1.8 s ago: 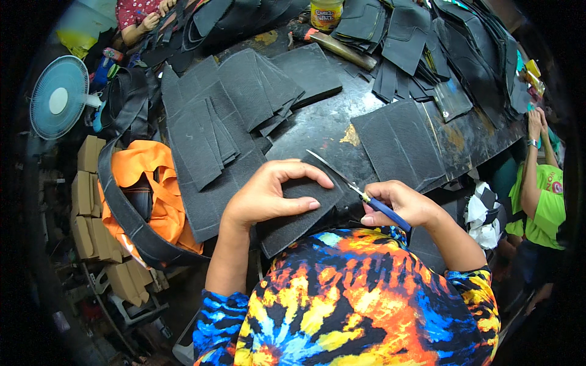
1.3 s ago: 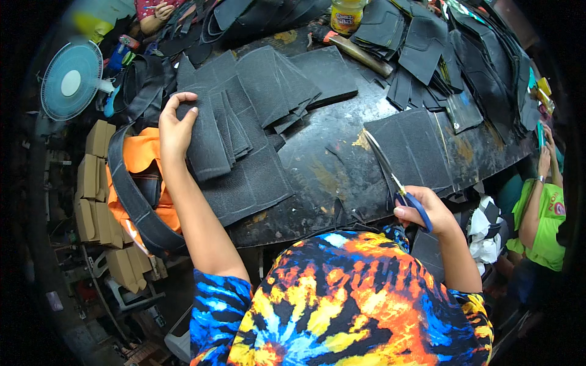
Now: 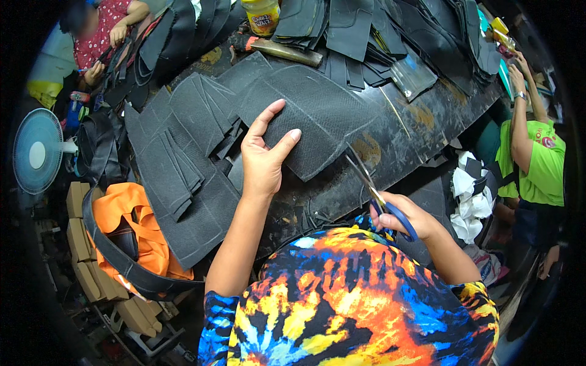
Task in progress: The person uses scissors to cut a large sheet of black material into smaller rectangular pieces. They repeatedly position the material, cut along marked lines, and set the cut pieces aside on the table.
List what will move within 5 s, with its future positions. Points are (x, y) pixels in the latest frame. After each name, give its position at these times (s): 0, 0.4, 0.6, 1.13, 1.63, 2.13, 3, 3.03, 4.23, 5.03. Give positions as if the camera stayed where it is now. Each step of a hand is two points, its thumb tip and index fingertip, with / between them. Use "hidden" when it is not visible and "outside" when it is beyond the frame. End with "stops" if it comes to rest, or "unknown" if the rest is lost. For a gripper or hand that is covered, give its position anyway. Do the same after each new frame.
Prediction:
blue-handled scissors: (377, 199) (369, 192) (369, 195) (363, 191) (357, 188) (352, 184) (334, 154) (333, 154) (343, 153) (363, 186)
black chalk-lined panel: (309, 119) (309, 127) (308, 131) (304, 136) (309, 142) (309, 147) (310, 150) (307, 151) (311, 127) (311, 127)
black rectangular piece: hidden hidden hidden hidden hidden hidden hidden hidden (284, 209) (192, 123)
left hand: (299, 134)/(284, 105) (306, 144)/(289, 113) (306, 147)/(290, 116) (301, 150)/(285, 117) (312, 163)/(289, 120) (314, 166)/(293, 128) (310, 160)/(283, 125) (309, 160)/(281, 125) (292, 200)/(281, 135) (174, 109)/(160, 84)
right hand: (375, 222)/(378, 219) (359, 215)/(370, 212) (360, 217)/(371, 217) (358, 211)/(362, 213) (351, 209)/(360, 214) (344, 205)/(351, 213) (325, 174)/(331, 182) (325, 174)/(331, 181) (345, 185)/(341, 182) (364, 205)/(367, 211)

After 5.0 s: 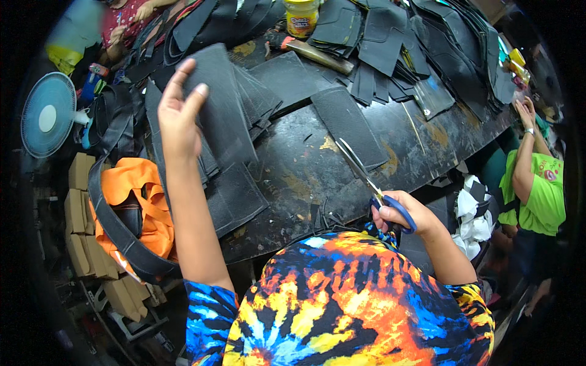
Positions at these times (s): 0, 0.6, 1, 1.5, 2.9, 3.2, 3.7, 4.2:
blue-handled scissors: (377, 193) (399, 199) (386, 195) (373, 199) (355, 176) (359, 177) (363, 189) (364, 190)
black chalk-lined panel: (349, 128) (352, 127) (317, 108) (306, 117) (319, 164) (300, 180) (297, 199) (284, 215)
left hand: (205, 91)/(194, 64) (359, 133)/(356, 115) (327, 122)/(308, 87) (317, 136)/(300, 100) (327, 174)/(314, 136) (308, 168)/(306, 150) (310, 199)/(319, 166) (300, 205)/(311, 173)
right hand: (376, 211)/(378, 218) (402, 206)/(393, 223) (381, 223)/(382, 217) (361, 220)/(374, 220) (343, 192)/(335, 186) (352, 197)/(356, 200) (359, 215)/(370, 205) (363, 215)/(378, 212)

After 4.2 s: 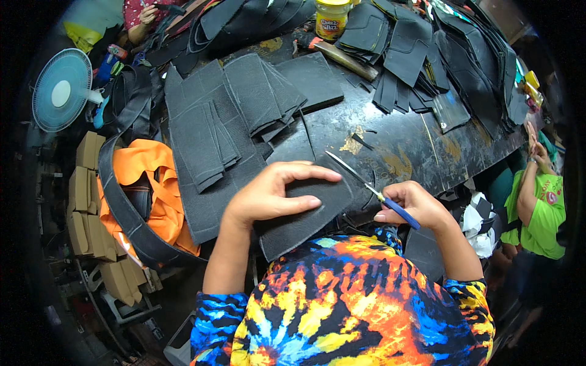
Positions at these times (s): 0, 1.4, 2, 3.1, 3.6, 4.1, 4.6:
blue-handled scissors: (378, 195) (455, 150) stops
black chalk-lined panel: (302, 210) (252, 93) stops
large black chalk-marked sheet: (423, 253) (423, 253) (430, 246) (378, 121) (387, 111) (397, 97) (424, 70)
left hand: (318, 202)/(331, 172) (364, 239)/(375, 221) (385, 249)/(397, 233) (313, 92)/(275, 64) (318, 58)/(284, 24) (316, 27)/outside (439, 215)/(455, 100)
right hand: (376, 219)/(390, 218) (419, 238)/(412, 239) (447, 233)/(454, 231) (450, 145)/(447, 128) (429, 190)/(444, 171) (443, 195)/(441, 178) unknown

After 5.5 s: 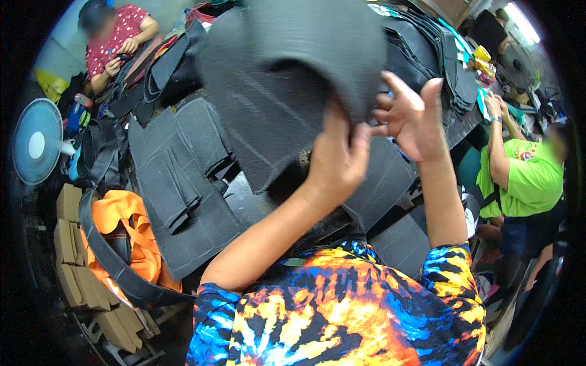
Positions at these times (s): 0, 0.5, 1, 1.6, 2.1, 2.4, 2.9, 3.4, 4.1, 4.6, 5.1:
blue-handled scissors: (395, 146) (395, 146) (395, 146) (384, 146) (411, 183) (390, 227) (359, 227) (358, 222) (340, 211) (319, 201) (300, 192)
large black chalk-marked sheet: (298, 82) (383, 74) (348, 83) (328, 115) (328, 115) (328, 115) (326, 119) (322, 121) (320, 120) (315, 119) (309, 119)
left hand: (367, 131)/(347, 93) (292, 229)/(305, 234) (228, 165)/(249, 130) (283, 213)/(264, 187) (249, 228)/(237, 210) (285, 239)/(284, 222) (290, 210)/(276, 187) (292, 213)/(275, 187) (289, 210)/(270, 185) (294, 214)/(269, 184) (294, 217)/(268, 187)
right hand: (440, 75)/(374, 75) (428, 51)/(409, 29) outside (406, 160)/(406, 142) (417, 210)/(420, 202) (398, 250)/(402, 244) (368, 251)/(371, 244) (363, 246)/(372, 243) (348, 235)/(360, 234) (327, 221)/(338, 224) (308, 214)/(307, 197)

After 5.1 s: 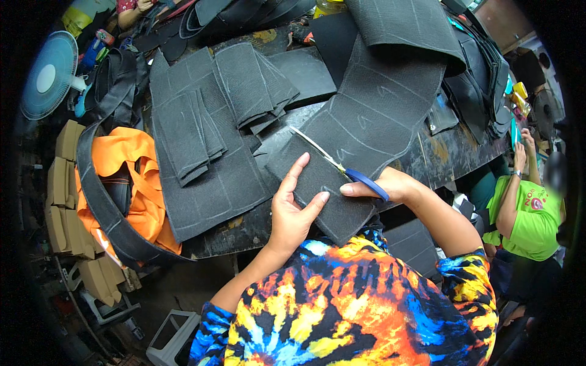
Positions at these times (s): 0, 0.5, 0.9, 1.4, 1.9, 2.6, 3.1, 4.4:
blue-handled scissors: (341, 168) (397, 188) (397, 126) (362, 213) (359, 218) (357, 221) (350, 209) (362, 206)
large black chalk-marked sheet: (383, 96) (400, 98) stops
black rectangular piece marked 9: (320, 190) (318, 192) (325, 183) (284, 139) (282, 148) (296, 166) (298, 169) (278, 204)
left hand: (327, 194)/(305, 155) (266, 184)/(241, 145) (340, 185)/(303, 110) (303, 147)/(268, 103) (303, 158)/(268, 113) (309, 169)/(282, 131) (311, 175)/(287, 137) (292, 210)/(304, 169)
right hand: (343, 194)/(339, 175) (367, 227)/(371, 203) (381, 156)/(380, 156) (361, 254)/(359, 231) (357, 250)/(362, 238) (342, 239)/(349, 229) (339, 231)/(349, 229) (369, 240)/(366, 220)

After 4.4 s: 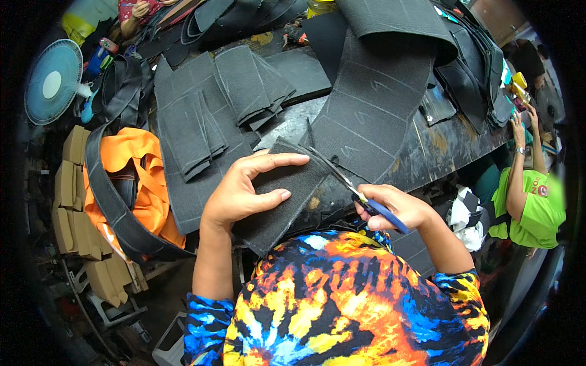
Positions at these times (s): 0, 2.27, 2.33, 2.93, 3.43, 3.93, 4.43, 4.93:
blue-handled scissors: (360, 197) (396, 204) (396, 204) (392, 190) (375, 181) (359, 174) (348, 175) (337, 203)
large black chalk-marked sheet: (380, 84) (376, 98) (375, 97) (378, 92) (374, 88) stops
black rectangular piece marked 9: (277, 197) (234, 86) stops
black rectangular piece marked 9: hidden hidden hidden hidden hidden (324, 178) (304, 184) (273, 218)
left hand: (289, 200)/(300, 160) (336, 168)/(318, 135) (335, 169)/(318, 136) (319, 151)/(297, 123) (318, 161)/(303, 137) (318, 167)/(303, 141) (298, 165)/(290, 153) (289, 219)/(300, 194)
right hand: (368, 229)/(366, 212) (394, 228)/(403, 225) (394, 229)/(405, 226) (398, 210)/(404, 218) (371, 201)/(394, 211) (359, 200)/(352, 172) (349, 203)/(349, 198) (347, 234)/(348, 220)

